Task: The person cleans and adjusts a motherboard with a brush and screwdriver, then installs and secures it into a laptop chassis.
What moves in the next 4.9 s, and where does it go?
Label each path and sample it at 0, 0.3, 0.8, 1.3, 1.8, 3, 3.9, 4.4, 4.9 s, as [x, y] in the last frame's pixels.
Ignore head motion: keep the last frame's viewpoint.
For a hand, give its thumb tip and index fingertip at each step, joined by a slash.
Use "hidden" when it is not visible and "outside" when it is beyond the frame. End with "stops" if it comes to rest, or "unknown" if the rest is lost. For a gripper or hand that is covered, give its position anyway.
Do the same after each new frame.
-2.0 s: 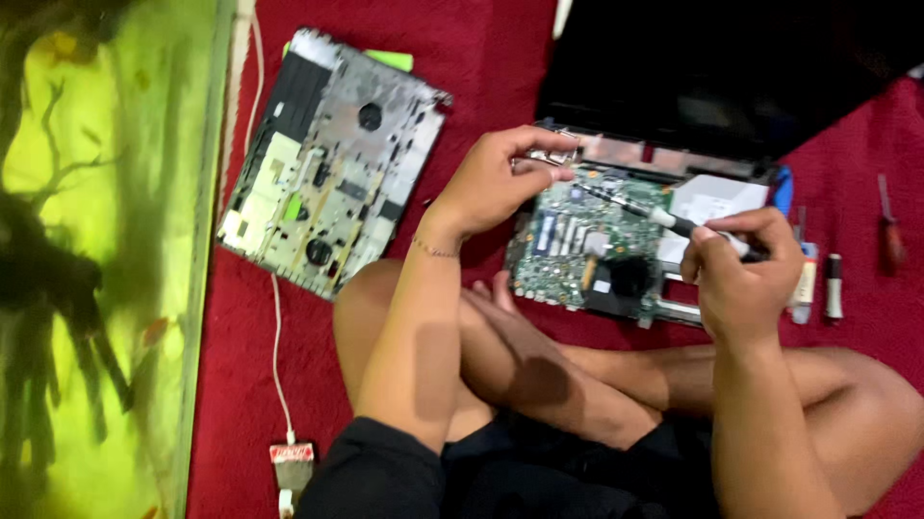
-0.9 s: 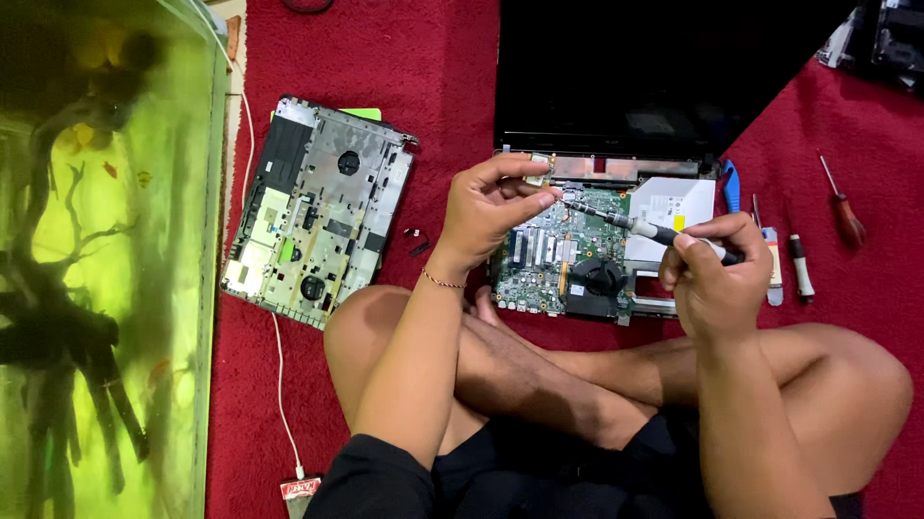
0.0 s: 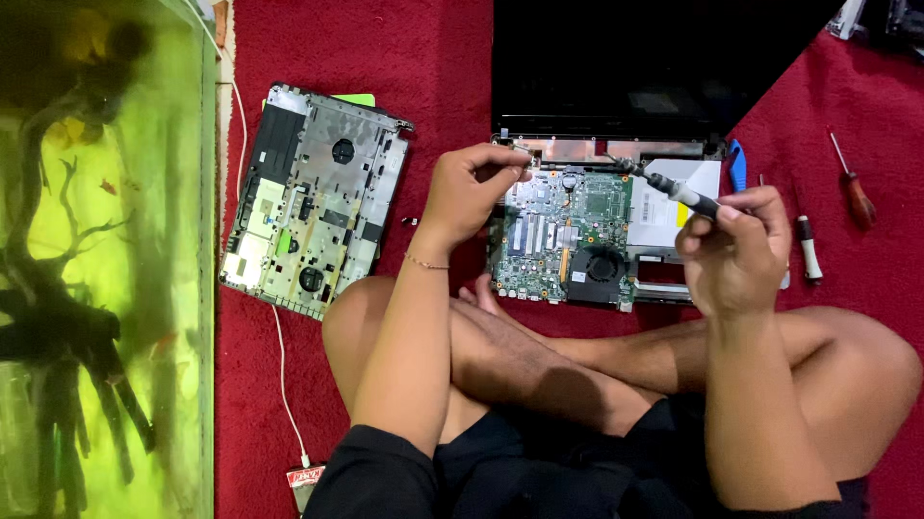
black and silver precision screwdriver: [679, 192] [614, 171] [558, 146] [563, 148] [546, 176] [539, 177] [546, 176] [549, 180] [545, 189]
left hand: [522, 170]/[529, 161] [525, 179]/[519, 136] [525, 178]/[533, 156] [521, 172]/[521, 149] [511, 204]/[515, 204] [509, 191]/[512, 197] [525, 195]/[520, 199] [530, 194]/[532, 188] [521, 190]/[530, 194]
right hand: [721, 211]/[731, 208] [638, 215]/[643, 188] [542, 189]/[562, 171] [548, 181]/[560, 161] [537, 205]/[556, 186] [531, 203]/[544, 178] [537, 203]/[548, 181] [541, 202]/[555, 191] [531, 204]/[545, 193]

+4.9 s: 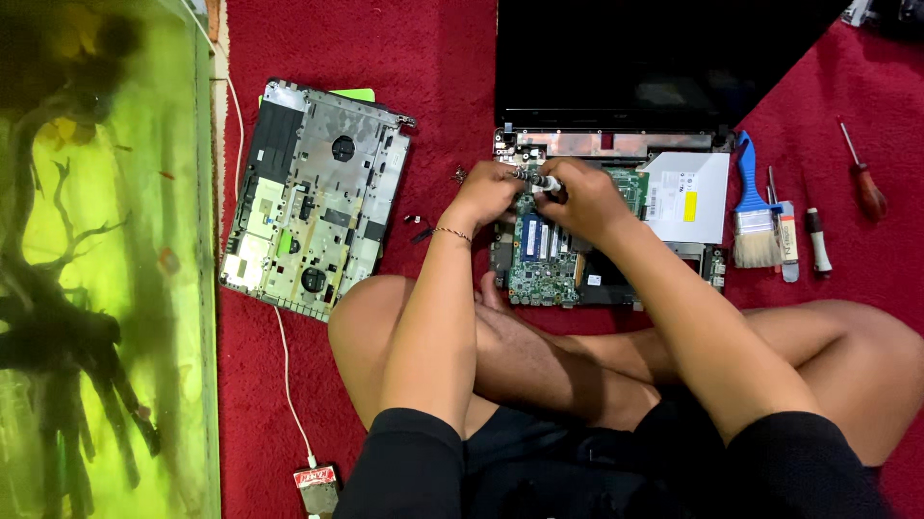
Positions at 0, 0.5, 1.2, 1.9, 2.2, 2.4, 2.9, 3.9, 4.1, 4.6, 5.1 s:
black and silver precision screwdriver: [547, 183] [546, 183] [664, 176] [648, 209] [639, 216] [637, 214] [633, 211] [614, 200] [613, 203] [601, 197] [592, 198]
left hand: [523, 185]/[532, 188] [532, 186]/[533, 184] [546, 188]/[519, 188] [546, 193]/[532, 194] [546, 192]/[530, 195] [547, 192]/[528, 194] [546, 190]/[527, 194] [546, 195]/[530, 196] [545, 199]/[529, 199] [542, 198]/[528, 198] [525, 183]/[533, 190]
right hand: [533, 199]/[548, 187] [536, 196]/[548, 183] [683, 191]/[694, 170] [639, 201]/[650, 200] [629, 209]/[639, 208] [628, 209]/[637, 206] [622, 208]/[633, 202] [601, 211]/[620, 186] [610, 206]/[636, 196] [600, 212]/[615, 177] [592, 207]/[611, 180]

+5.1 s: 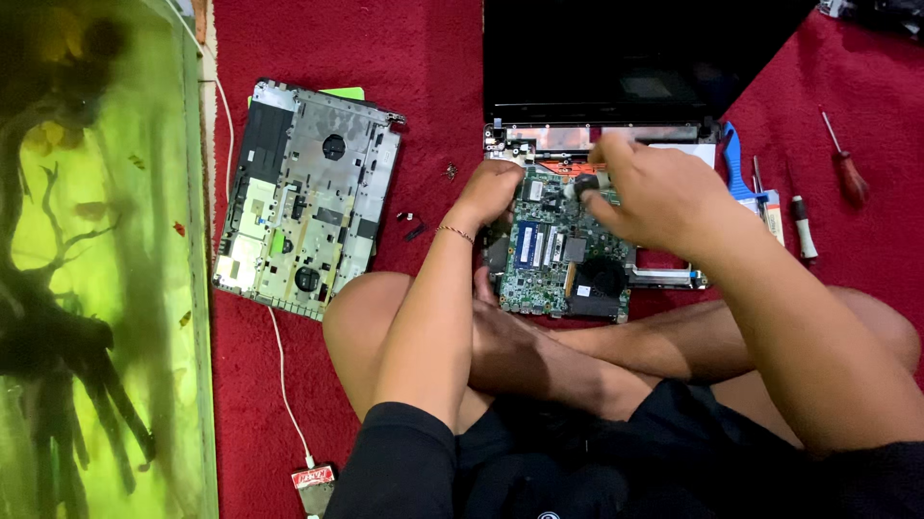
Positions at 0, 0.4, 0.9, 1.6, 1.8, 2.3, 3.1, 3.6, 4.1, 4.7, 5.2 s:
black and silver precision screwdriver: [585, 186] [584, 182] [606, 203] [639, 191] [636, 191] [602, 188] [582, 173] [579, 170] [578, 172] [591, 168] [582, 171]
left hand: [518, 176]/[526, 183] [527, 179]/[527, 187] [534, 186]/[527, 186] stops
right hand: [584, 195]/[603, 167] [589, 184]/[613, 181] [596, 206]/[604, 192] [630, 194]/[640, 184] [628, 193]/[639, 183] [604, 197]/[625, 187] [587, 170]/[624, 165] [583, 172]/[610, 159] [581, 162]/[619, 158] [584, 177]/[607, 155] [581, 163]/[610, 156]

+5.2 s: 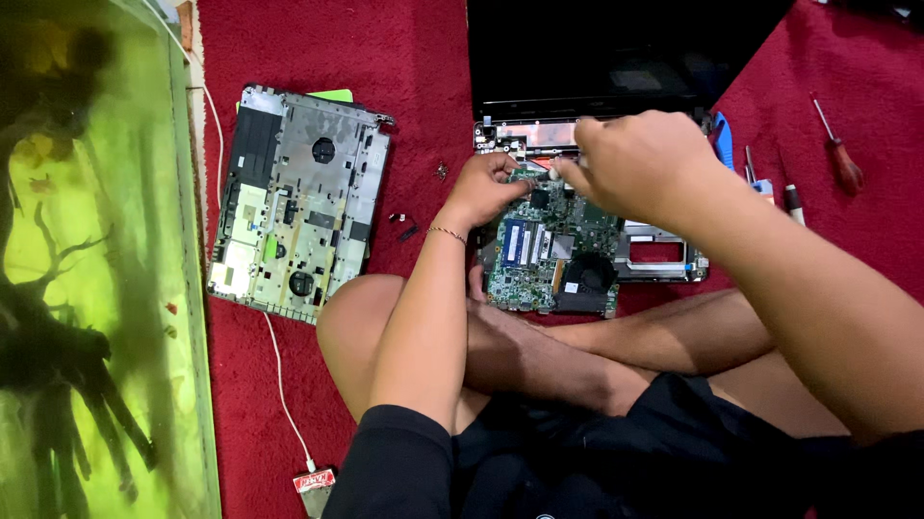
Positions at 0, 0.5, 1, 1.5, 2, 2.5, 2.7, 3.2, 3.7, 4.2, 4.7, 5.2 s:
black and silver precision screwdriver: [569, 169] [570, 164] [569, 169] [740, 123] [790, 128] [770, 138] stops
green laptop motherboard: [556, 242] [556, 242] [554, 243] [547, 242] [563, 222] [588, 176] [583, 169] [577, 189] [555, 188] [658, 163] [626, 178] [614, 187]
left hand: [526, 187]/[524, 175] [525, 188]/[520, 173] [528, 191]/[522, 176] [519, 183]/[512, 178] [523, 175]/[518, 158] [505, 148]/[497, 140] [517, 189]/[483, 153] [548, 218]/[510, 189] [550, 215]/[515, 195] [648, 301]/[657, 239] [523, 211]/[525, 186] [523, 213]/[529, 195]
right hand: [568, 161]/[598, 153] [576, 168]/[602, 148] [572, 176]/[585, 156] [757, 128]/[762, 125] [785, 144]/[806, 134] [650, 205]/[665, 191] [665, 192]/[669, 187] [650, 215]/[657, 208] [552, 304]/[574, 244] [641, 230]/[669, 201] [670, 207]/[680, 180] [673, 197]/[674, 182]

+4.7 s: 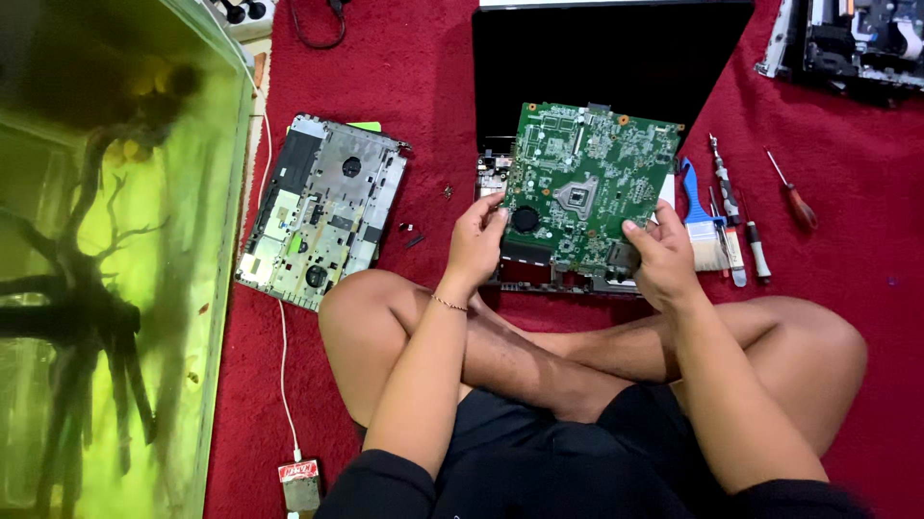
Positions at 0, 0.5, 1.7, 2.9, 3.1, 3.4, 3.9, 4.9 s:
green laptop motherboard: [589, 193] [583, 206] [556, 206] [546, 218] [542, 213] [549, 222] [589, 185] [562, 174]
left hand: [503, 213]/[506, 195] [505, 221]/[512, 208] [489, 195]/[496, 185] [467, 191]/[483, 179] [465, 174]/[481, 172] [478, 184]/[488, 159] [504, 180]/[504, 167] [513, 187]/[510, 186]
right hand: [628, 222]/[637, 201] [635, 218]/[636, 206] [600, 215]/[600, 210] [613, 225]/[603, 203] [621, 221]/[610, 196] [606, 222]/[608, 210] [629, 206]/[648, 194] [639, 173]/[642, 160]

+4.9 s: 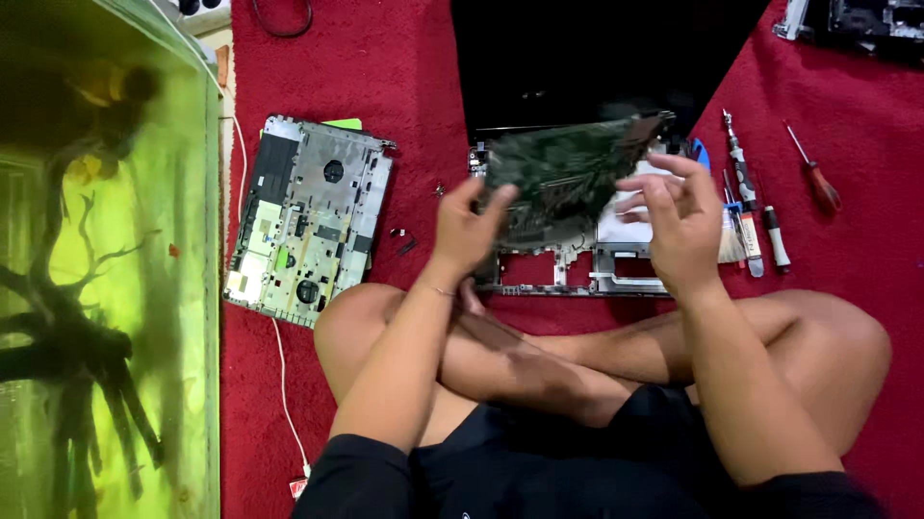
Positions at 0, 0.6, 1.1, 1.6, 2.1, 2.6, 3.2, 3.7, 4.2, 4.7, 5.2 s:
green laptop motherboard: [566, 179] [523, 193] [528, 209] [563, 207] [567, 240] [558, 194] [572, 202] [553, 229] stops
left hand: [511, 194]/[508, 192] [480, 175]/[470, 178] [486, 204]/[465, 199] [484, 181]/[455, 175] [506, 187]/[511, 160] [490, 178]/[490, 178] [474, 188]/[471, 183] [472, 225]/[475, 222] stops
right hand: [653, 178]/[656, 159] [572, 227]/[573, 219] [574, 237]/[577, 234] [630, 191]/[624, 170] [588, 197]/[592, 172] [680, 134]/[699, 104] [614, 206]/[627, 200] [600, 222]/[608, 216] [591, 222]/[597, 215] stops

